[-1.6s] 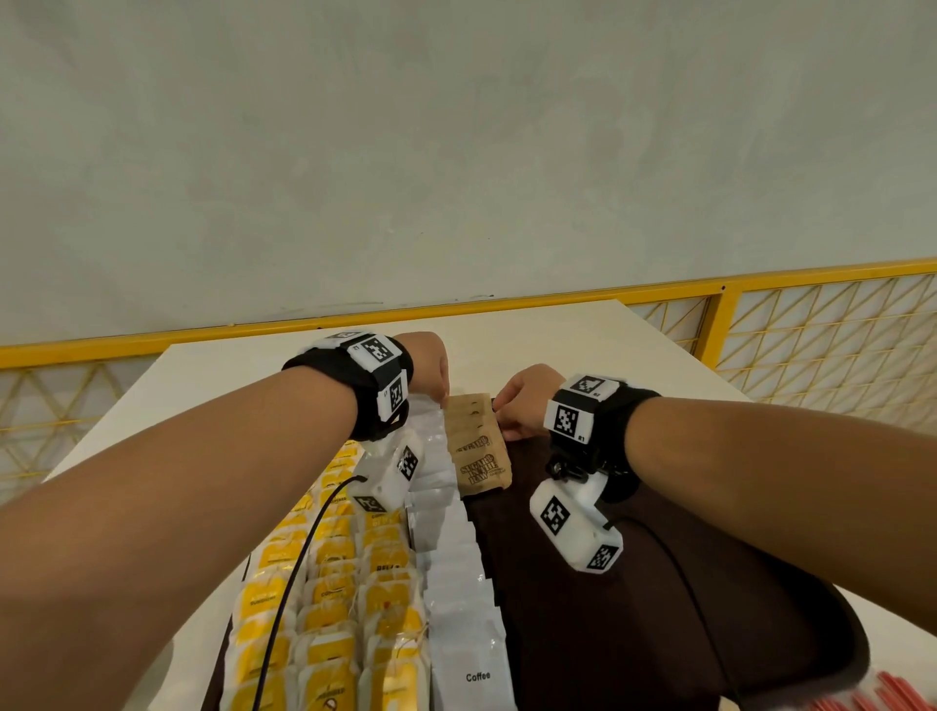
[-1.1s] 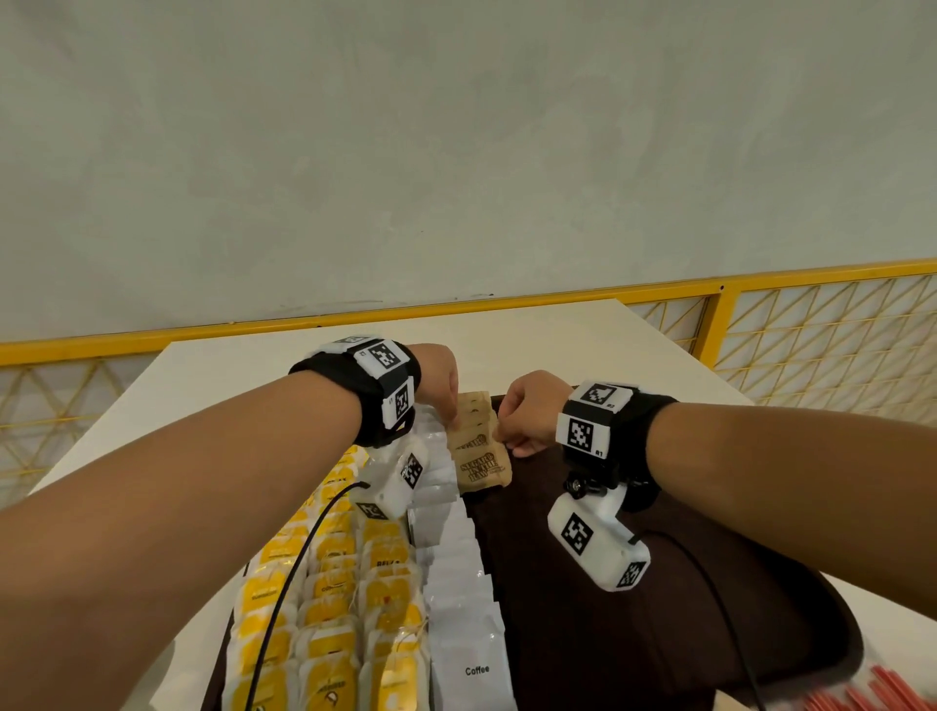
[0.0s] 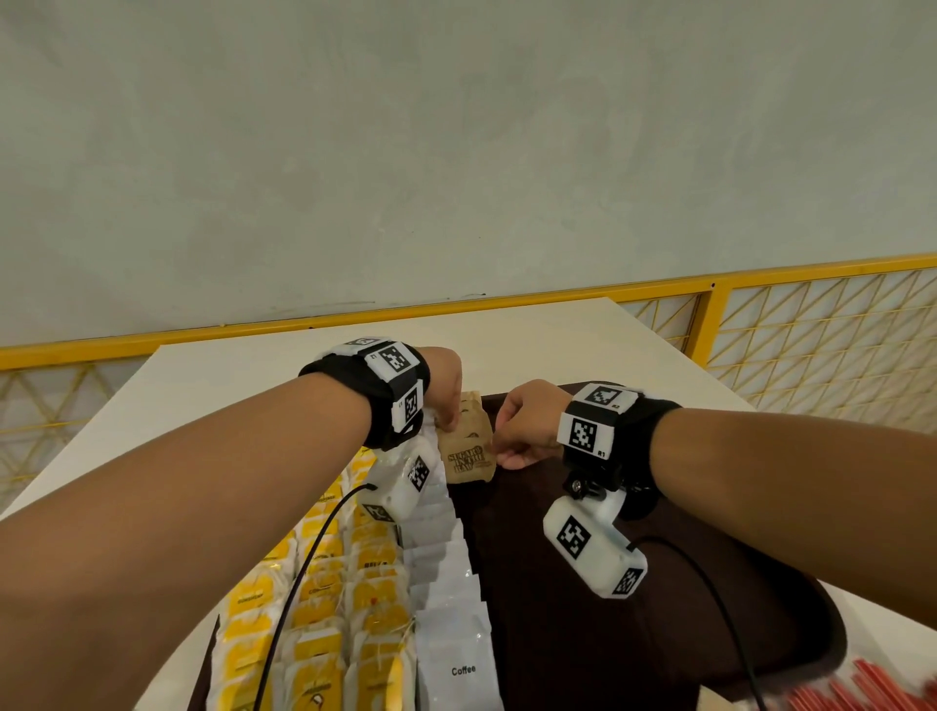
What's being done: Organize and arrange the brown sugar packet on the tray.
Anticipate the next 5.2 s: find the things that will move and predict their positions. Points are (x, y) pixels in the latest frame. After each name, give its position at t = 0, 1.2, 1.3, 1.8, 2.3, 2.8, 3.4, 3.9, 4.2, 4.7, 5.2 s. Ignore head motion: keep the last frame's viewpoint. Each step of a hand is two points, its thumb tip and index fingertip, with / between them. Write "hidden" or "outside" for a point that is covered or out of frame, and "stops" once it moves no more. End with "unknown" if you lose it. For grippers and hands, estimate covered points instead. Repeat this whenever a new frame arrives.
row of brown sugar packets: (467, 441) (481, 513) stops
stack of brown sugar packets: hidden outside outside outside outside (507, 468) (520, 449) (511, 435) (473, 441) (552, 556) (503, 468)
small bunch of brown sugar packets: hidden outside outside outside (710, 626) (666, 449) (648, 451) (622, 491) (668, 475) (636, 412) (626, 429)
left hand: (455, 425)/(446, 413) outside outside outside outside (518, 493)/(496, 442) (519, 463)/(504, 444) (512, 444)/(549, 439) (446, 410)/(478, 403) (547, 508)/(572, 513) (535, 429)/(585, 407)
right hand: (493, 450)/(499, 441) outside/(702, 689) outside/(708, 688) outside (706, 630)/(677, 574) (632, 435)/(630, 399) (547, 454)/(536, 433) (544, 456)/(519, 448) (592, 438)/(599, 399) (576, 397)/(579, 401) (554, 457)/(530, 426)

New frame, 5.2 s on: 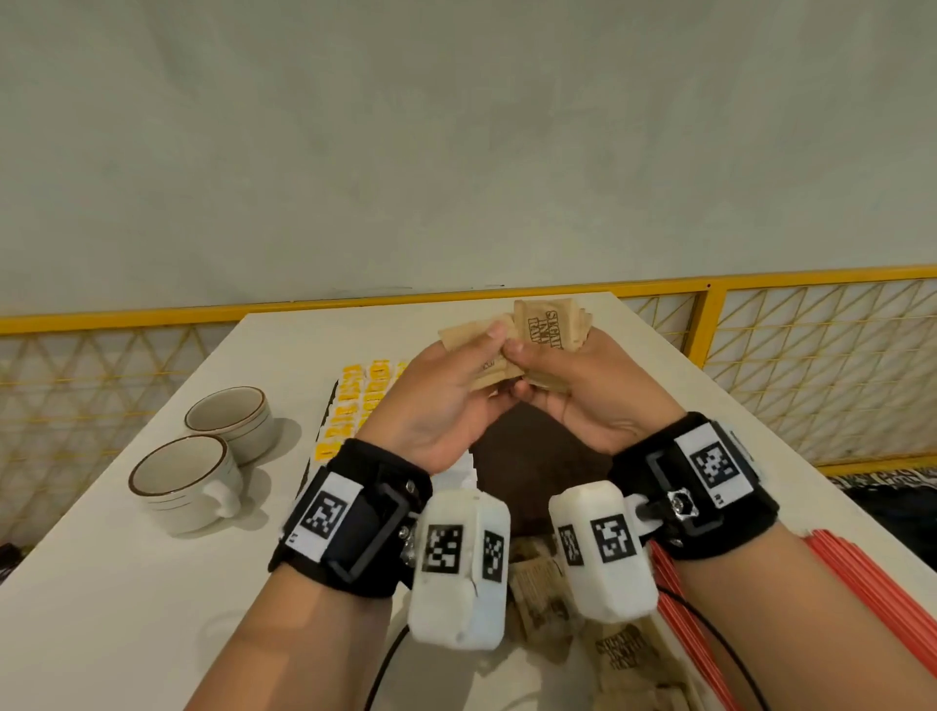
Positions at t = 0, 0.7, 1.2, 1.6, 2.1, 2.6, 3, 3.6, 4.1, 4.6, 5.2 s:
stack of brown sugar packets: (480, 349) (502, 397) (501, 387) (495, 403) (498, 396) (492, 400) (424, 528) (450, 567) (468, 373) (502, 385) (492, 378)
small bunch of brown sugar packets: (550, 334) (546, 354) (558, 350) (549, 368) (513, 379) hidden hidden hidden hidden hidden hidden
brown sugar packet: hidden hidden hidden hidden (461, 652) (461, 652) (461, 652) (479, 592) (513, 331) (525, 382) hidden
brown sugar packet: hidden hidden hidden hidden hidden hidden (547, 607) (555, 571) (591, 352) (595, 403) (558, 360)
left hand: (497, 325)/(529, 322) (506, 363)/(509, 373) (481, 331)/(519, 365) (503, 388)/(518, 379) (473, 352)/(526, 375) (492, 338)/(527, 374) (448, 577)/(455, 548) (466, 606)/(469, 586) (511, 353)/(520, 345) (483, 315)/(552, 355) (513, 365)/(516, 335)
right hand: (507, 342)/(496, 328) (514, 376)/(508, 359) (512, 380)/(524, 360) (541, 363)/(539, 341) (517, 368)/(524, 354) (473, 431)/(460, 370) (535, 588)/(500, 526) (547, 570)/(523, 557) (584, 316)/(556, 325) (521, 374)/(521, 378) (567, 359)/(535, 317)

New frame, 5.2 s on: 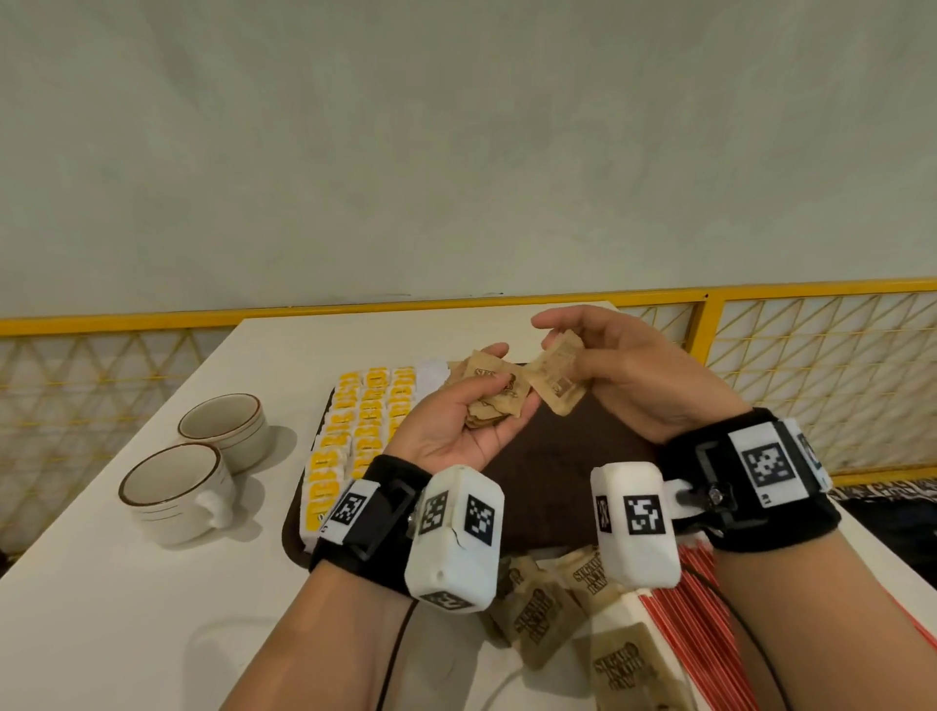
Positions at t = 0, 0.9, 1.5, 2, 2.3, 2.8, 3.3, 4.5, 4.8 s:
stack of brown sugar packets: (490, 390) (509, 396) (516, 401) (514, 411) (515, 403) (504, 397) (510, 408) (498, 388) (485, 388)
brown sugar packet: (558, 372) (550, 339) (521, 397) hidden hidden hidden hidden hidden hidden
left hand: (512, 377)/(515, 346) (495, 333)/(543, 358) (481, 344)/(545, 381) (475, 340)/(557, 395) (497, 344)/(555, 387) (538, 390)/(545, 367) (540, 414)/(564, 372) (464, 370)/(468, 379) (464, 375)/(463, 377)
right hand: (566, 371)/(534, 328) (569, 342)/(569, 306) (491, 428)/(492, 351) (500, 460)/(481, 384) (490, 440)/(484, 388) (508, 448)/(495, 347) (527, 416)/(527, 385) (506, 394)/(493, 390) (491, 400)/(484, 388)

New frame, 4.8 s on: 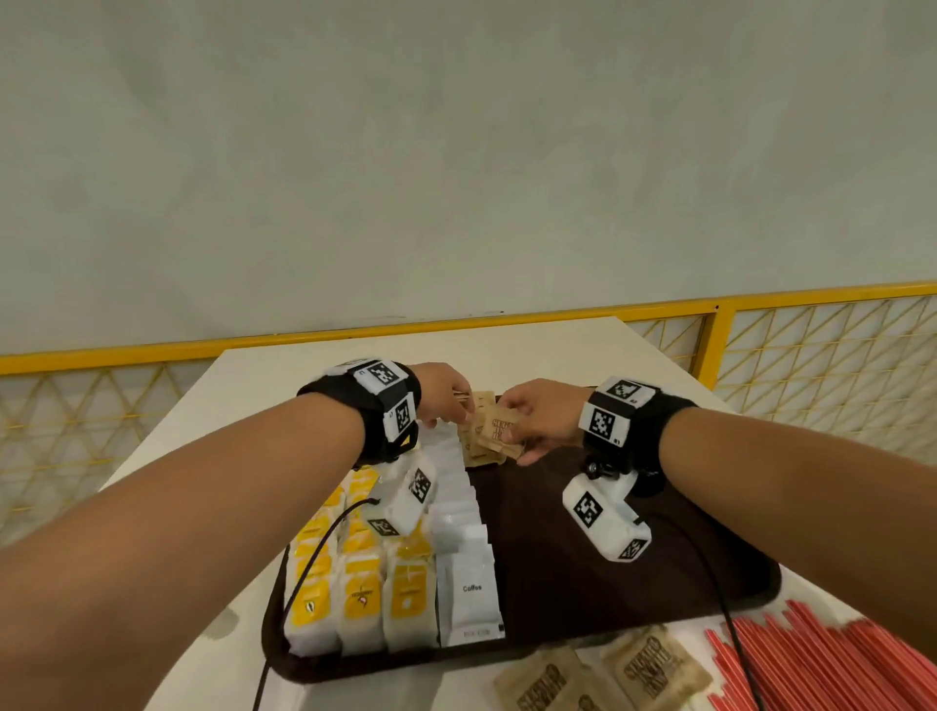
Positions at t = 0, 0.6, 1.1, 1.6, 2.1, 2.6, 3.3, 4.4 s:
stack of brown sugar packets: (496, 427) (494, 447) (491, 454) (492, 457) (489, 456) (472, 369) (503, 398) (502, 479)
left hand: (472, 413)/(471, 414) (468, 425)/(469, 423) (464, 425)/(466, 417) (464, 430)/(466, 430) (470, 432)/(470, 431) (485, 349)/(495, 332) (501, 364)/(507, 369) (471, 446)/(492, 443)
right hand: (504, 440)/(495, 426) (503, 453)/(496, 427) (512, 454)/(507, 433) (511, 455)/(511, 430) (512, 458)/(506, 440) (488, 394)/(495, 383) (503, 388)/(499, 375) (527, 488)/(524, 464)

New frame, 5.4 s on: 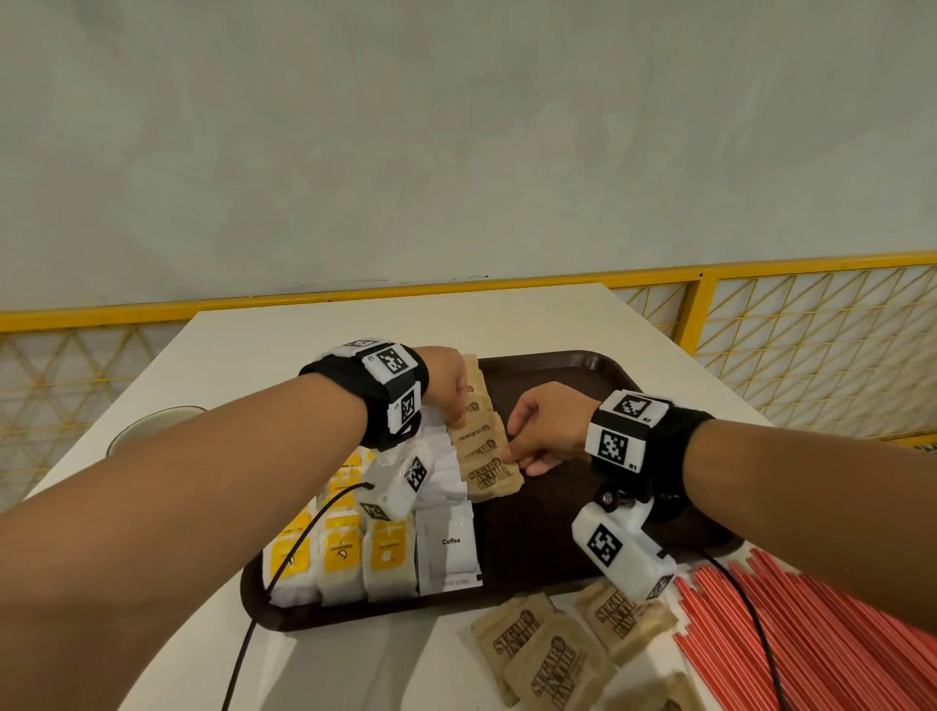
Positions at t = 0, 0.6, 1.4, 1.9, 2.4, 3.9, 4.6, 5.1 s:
row of brown sugar packets: (474, 388) (474, 388) (474, 388) (474, 388) (474, 388) (474, 388) (477, 410) (475, 412)
left hand: (464, 420)/(457, 414) (455, 411)/(454, 409) (457, 407)/(451, 398) (455, 402)/(450, 394) (452, 402)/(440, 391) (458, 406)/(452, 398) (456, 407)/(451, 400) (454, 400)/(444, 389)
right hand: (503, 458)/(509, 437) (510, 464)/(511, 438) (510, 462)/(504, 441) (511, 456)/(506, 438) (510, 451)/(506, 433) (509, 446)/(504, 426) (502, 439)/(500, 421) (499, 412)/(510, 417)

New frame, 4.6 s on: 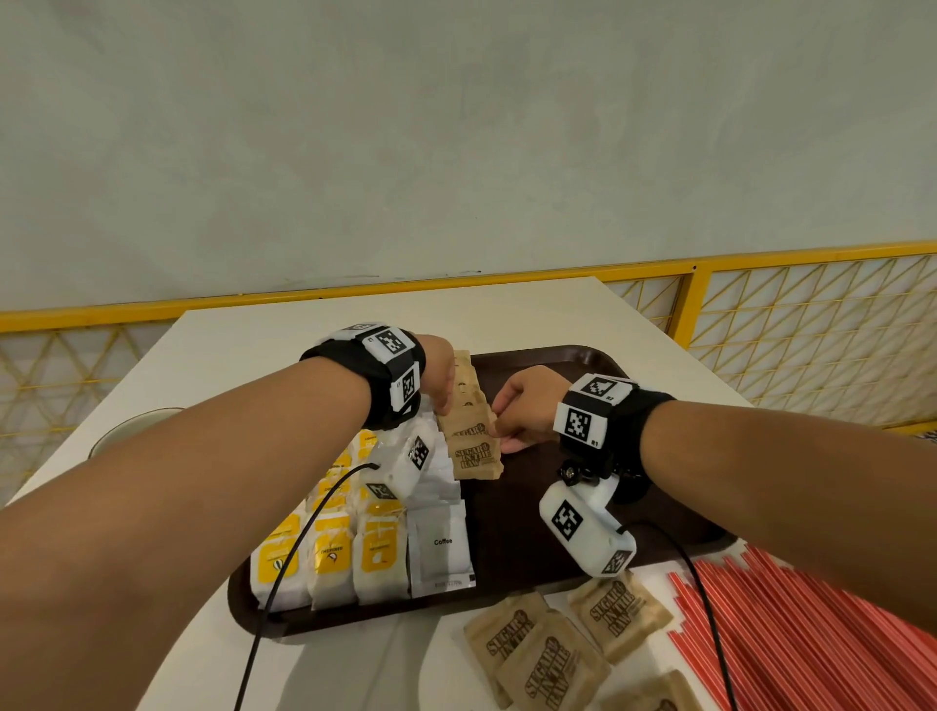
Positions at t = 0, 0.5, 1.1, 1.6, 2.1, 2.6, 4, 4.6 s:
left hand: (448, 405)/(443, 397) (446, 397)/(436, 386) (437, 394)/(427, 384) (447, 411)/(439, 399) (443, 392)/(429, 380) (443, 395)/(441, 391) (437, 397)/(434, 396) (446, 393)/(436, 387)
right hand: (495, 436)/(493, 417) (492, 408)/(503, 414) (493, 419)/(483, 408) (499, 453)/(500, 443) (490, 436)/(494, 438) (473, 397)/(480, 390) (473, 406)/(485, 411) (479, 403)/(485, 408)

